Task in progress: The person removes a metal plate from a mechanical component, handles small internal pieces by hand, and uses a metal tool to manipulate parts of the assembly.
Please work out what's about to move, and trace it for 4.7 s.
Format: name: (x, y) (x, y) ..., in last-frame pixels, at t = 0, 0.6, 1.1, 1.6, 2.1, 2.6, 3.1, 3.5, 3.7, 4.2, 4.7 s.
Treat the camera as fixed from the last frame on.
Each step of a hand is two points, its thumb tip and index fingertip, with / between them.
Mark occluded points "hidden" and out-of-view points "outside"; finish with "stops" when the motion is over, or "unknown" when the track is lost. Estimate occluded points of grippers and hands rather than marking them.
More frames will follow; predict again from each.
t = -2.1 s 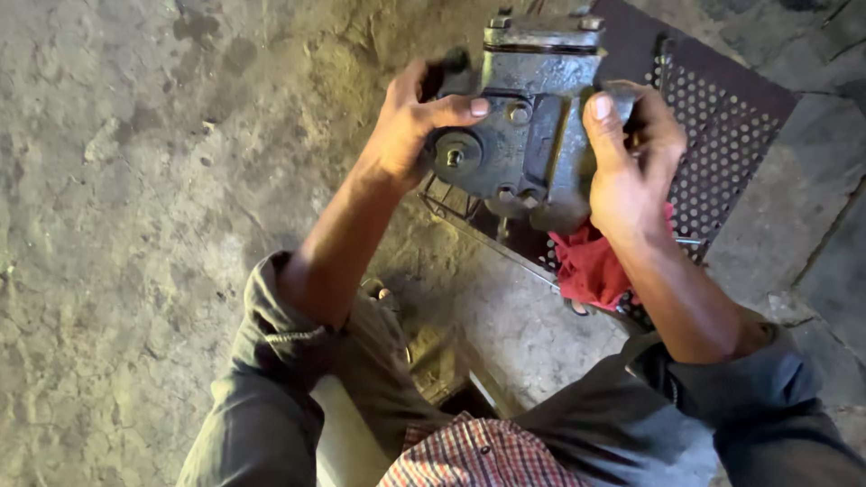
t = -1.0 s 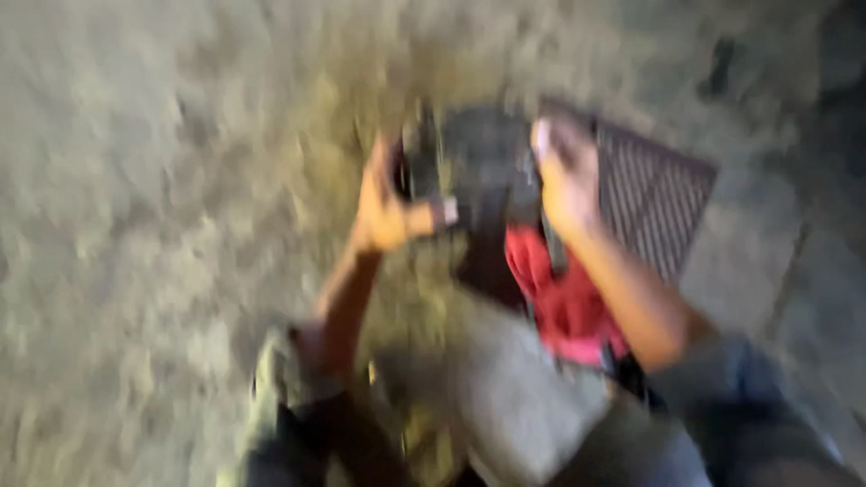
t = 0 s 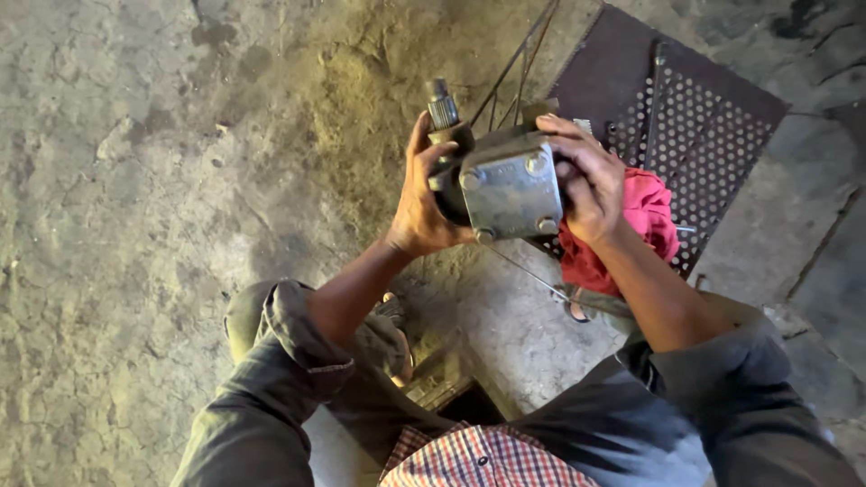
grey metal steering gearbox: (498, 179) (512, 179) (510, 169) (510, 183) (516, 178) (515, 178) (518, 178) (516, 178) (514, 179) (508, 181) (505, 169)
pink cloth rag: (622, 230) (622, 230) (609, 207) (640, 217) (619, 212) (649, 222) (780, 128) (710, 123) stops
metal T-handle socket wrench: (654, 122) (654, 122) (654, 122) (654, 122) (654, 122) (654, 122) (654, 122) (646, 126) (648, 122) (632, 160) (615, 201)
left hand: (489, 234)/(450, 139) (488, 232)/(472, 154) (474, 219)/(468, 138) (485, 236)/(475, 157) (496, 268)/(523, 212) (495, 254)/(518, 197) (503, 256)/(520, 191) (502, 255)/(520, 193) (498, 257)/(517, 192) (493, 256)/(513, 191) (495, 255)/(509, 179)
right hand: (566, 169)/(548, 143) (575, 178)/(569, 152) (639, 196)/(637, 183) (579, 213)/(596, 178) (623, 180)/(631, 158) (698, 218)/(700, 198) (770, 155)/(853, 127) (625, 157)/(642, 147) (640, 149)/(649, 129) (786, 201)/(799, 182) (646, 263)/(655, 269)

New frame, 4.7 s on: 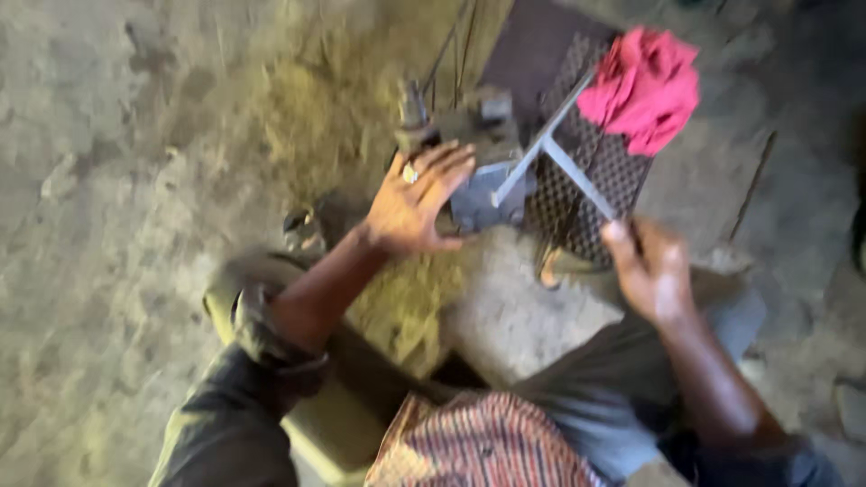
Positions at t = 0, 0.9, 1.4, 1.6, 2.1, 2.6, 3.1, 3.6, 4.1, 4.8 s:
metal T-handle socket wrench: (571, 168) (570, 233) (583, 268) (573, 249) (573, 245) (603, 92) (588, 98) (598, 105) stops
left hand: (468, 237)/(471, 160) (460, 232)/(468, 157) (460, 235)/(467, 160) (460, 236)/(467, 161) (460, 237)/(466, 162) (465, 241)/(473, 167) (476, 207)/(467, 177) (463, 202)/(473, 177) (473, 210)/(461, 189) (474, 211)/(462, 190)
right hand: (610, 228)/(619, 233) (600, 246)/(617, 253) (607, 266)/(622, 264) (601, 251)/(619, 257) (603, 253)/(625, 257) (633, 147)/(634, 133) (615, 141)/(623, 135) (521, 193)/(530, 165) (518, 192)/(535, 170) (520, 191)/(535, 172)

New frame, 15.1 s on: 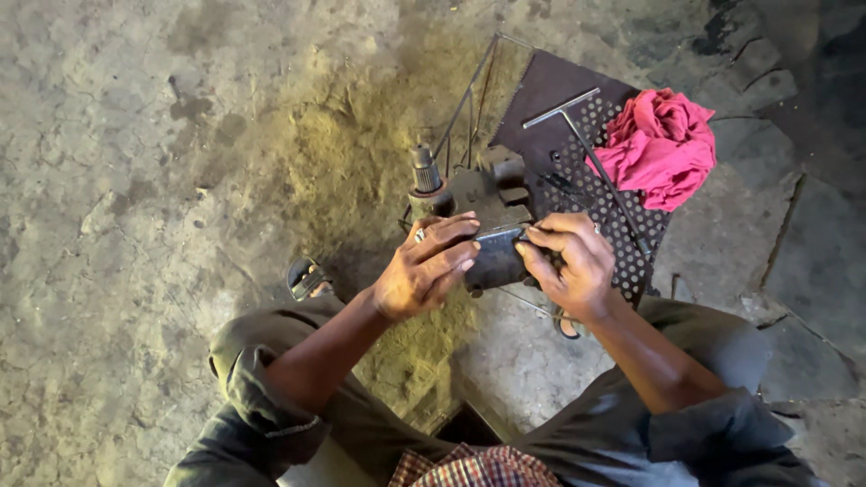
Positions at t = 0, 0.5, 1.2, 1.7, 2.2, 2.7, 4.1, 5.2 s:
left hand: (466, 264)/(474, 248) (465, 260)/(469, 245) (465, 260)/(471, 244) (466, 263)/(471, 246) (466, 261)/(469, 245) (464, 262)/(469, 246) (453, 286)/(444, 219) (462, 270)/(453, 161)
right hand: (520, 242)/(535, 233) (521, 288)/(528, 267) (519, 288)/(526, 277) (517, 291)/(531, 273) (521, 291)/(528, 274) (513, 290)/(528, 275) (509, 281)/(534, 205) (494, 276)/(513, 156)

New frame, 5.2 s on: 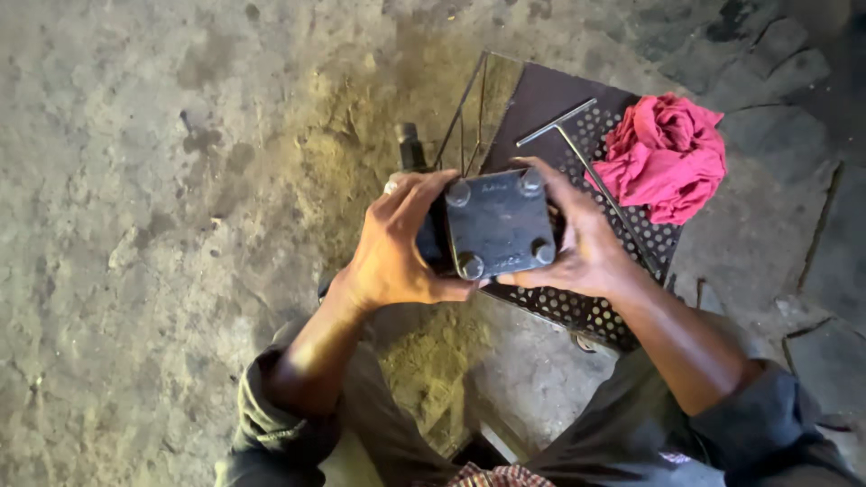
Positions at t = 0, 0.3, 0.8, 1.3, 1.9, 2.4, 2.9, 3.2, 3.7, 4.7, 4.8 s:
grey metal steering gearbox: (487, 223) (511, 210) (503, 211) (494, 205) (521, 202) (519, 244) (506, 278) (519, 278) (535, 256) stops
pink cloth rag: (664, 157) (664, 157) (664, 157) (664, 157) (664, 157) (664, 157) (664, 157) (664, 157) (711, 231) (613, 339) (613, 339)
left hand: (469, 281)/(453, 174) (503, 259)/(486, 151) (491, 234)/(487, 153) (481, 182)/(482, 137) (515, 212)/(526, 145) (513, 214)/(552, 189) (508, 258)/(538, 204) (528, 236)/(533, 216) (546, 190)/(549, 182) (537, 185)/(536, 183) (533, 182)/(537, 187)
right hand: (502, 286)/(516, 165) (528, 270)/(541, 158) (511, 238)/(539, 156) (504, 216)/(548, 141) (544, 221)/(591, 165) (535, 271)/(585, 216) (528, 312)/(580, 258) (565, 308)/(605, 262) (773, 246)/(776, 224) (609, 339)/(608, 335) (640, 321)/(638, 321)

